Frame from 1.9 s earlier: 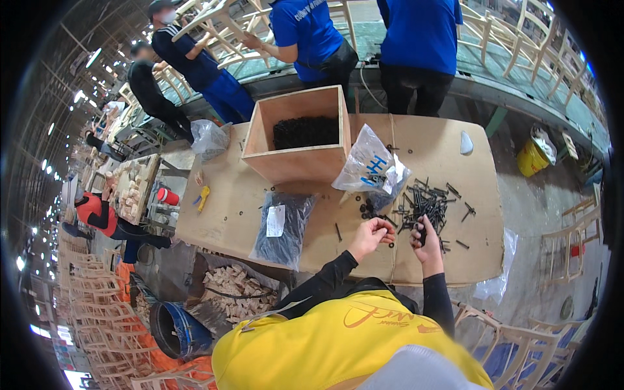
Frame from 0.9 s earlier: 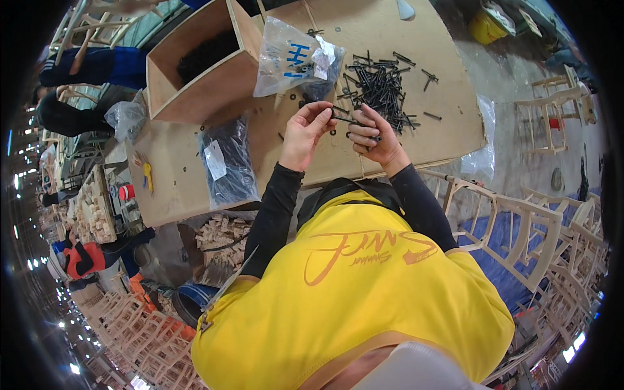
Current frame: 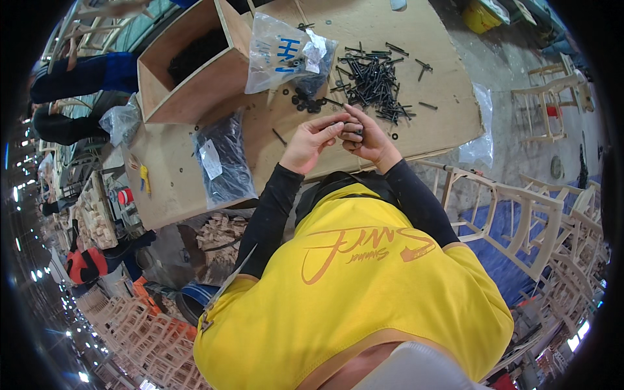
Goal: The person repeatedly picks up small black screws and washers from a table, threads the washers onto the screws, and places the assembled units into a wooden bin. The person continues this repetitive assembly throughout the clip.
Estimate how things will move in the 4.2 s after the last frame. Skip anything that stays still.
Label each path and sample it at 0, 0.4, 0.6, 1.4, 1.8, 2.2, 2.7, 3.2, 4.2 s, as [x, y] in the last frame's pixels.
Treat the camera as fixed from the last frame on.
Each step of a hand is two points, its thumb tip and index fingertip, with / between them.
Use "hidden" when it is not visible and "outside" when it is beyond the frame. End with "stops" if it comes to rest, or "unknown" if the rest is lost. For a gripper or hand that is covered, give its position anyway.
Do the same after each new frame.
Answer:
bunch of black screws: [356, 133] [353, 129] [354, 128] [359, 128] [352, 120] [354, 117] [349, 121] stops
black screw with washer: [345, 124] [260, 77] [175, 41] hidden hidden hidden hidden hidden hidden
small bunch of black washers: hidden hidden [298, 102] [302, 98] [309, 104] [313, 111] [319, 113] [314, 110] hidden
left hand: [336, 125]/[344, 115] [266, 73]/[266, 68] [184, 47]/[176, 42] [303, 99]/[304, 96] [310, 105]/[312, 100] [326, 112]/[326, 107] [339, 114]/[338, 108] [332, 107]/[330, 104] [318, 106]/[320, 102]
right hand: [349, 107]/[357, 121] [347, 115]/[340, 114] [348, 115]/[341, 113] [356, 112]/[349, 111] [348, 106]/[343, 105] [350, 102]/[337, 103] [346, 105]/[340, 109] [345, 105]/[337, 109] [347, 102]/[331, 102]

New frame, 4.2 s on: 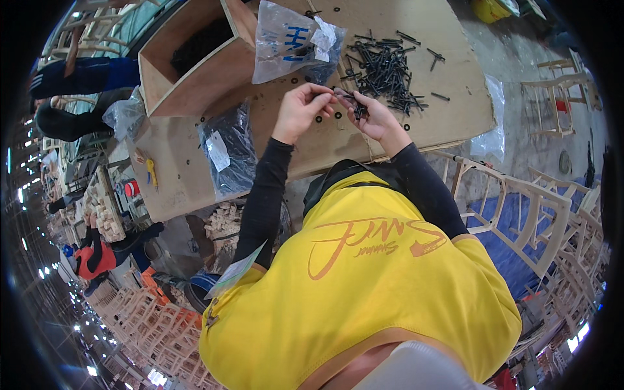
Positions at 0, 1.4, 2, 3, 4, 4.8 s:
bunch of black screws: [360, 110] [349, 114] [355, 97] [349, 96] stops
black screw with washer: [340, 95] [311, 78] hidden hidden hidden hidden
left hand: [329, 96]/[331, 92] [317, 80]/[315, 76] [218, 50]/[225, 35] [319, 83]/[323, 83] [319, 90]/[323, 83] [331, 98]/[331, 92]
right hand: [358, 91]/[342, 91] [345, 98]/[335, 99] [348, 93]/[340, 92] [336, 98]/[331, 91] stops

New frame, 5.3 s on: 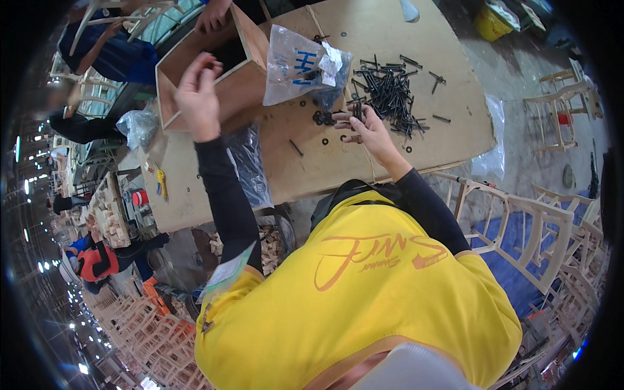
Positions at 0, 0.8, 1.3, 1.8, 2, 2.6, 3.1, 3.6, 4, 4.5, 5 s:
bunch of black screws: [357, 110] [357, 123] [359, 119] [362, 109] [362, 114] [355, 123] [352, 126] [360, 122] [363, 121] hidden hidden
black screw with washer: hidden [345, 120] [345, 116] [284, 85] hidden hidden hidden hidden hidden hidden hidden
black screw with washer: hidden hidden hidden hidden [344, 114] [342, 113] [339, 119] [347, 113] [209, 55] hidden hidden
left hand: [217, 66]/[217, 56] [338, 115]/[339, 109] [335, 117]/[334, 109] [279, 89]/[283, 73] [323, 110]/[325, 103] [334, 112]/[335, 110] [332, 118]/[333, 115] [336, 116]/[335, 112] [209, 59]/[211, 47] [338, 119]/[340, 114] [347, 121]/[345, 117]
right hand: [354, 118]/[348, 111] [347, 125]/[342, 122] [350, 122]/[343, 117] [358, 114]/[358, 108] [354, 117]/[354, 112] [349, 125]/[346, 121] [348, 125]/[345, 122] [354, 121]/[352, 120] [362, 118]/[355, 114] [347, 127]/[342, 121] [350, 129]/[347, 123]

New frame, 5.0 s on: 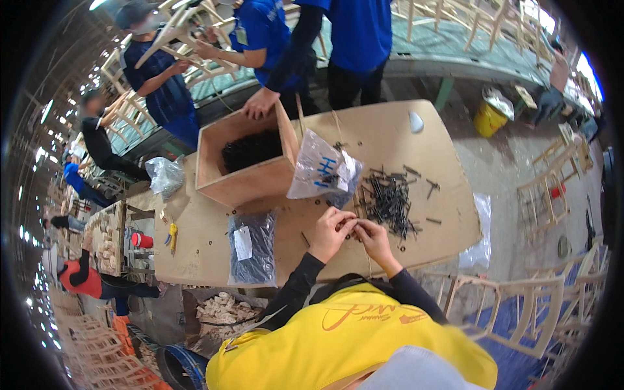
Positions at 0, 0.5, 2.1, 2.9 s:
black screw with washer: [356, 222] [246, 159] hidden hidden
black screw: [432, 187] [432, 187] hidden [429, 201]
left hand: [354, 221]/[353, 217] [250, 162]/[246, 148] [286, 157]/[279, 147] [335, 227]/[335, 224]
right hand: [355, 228]/[353, 223] [421, 215]/[423, 206] [423, 193]/[421, 182] [429, 205]/[431, 204]

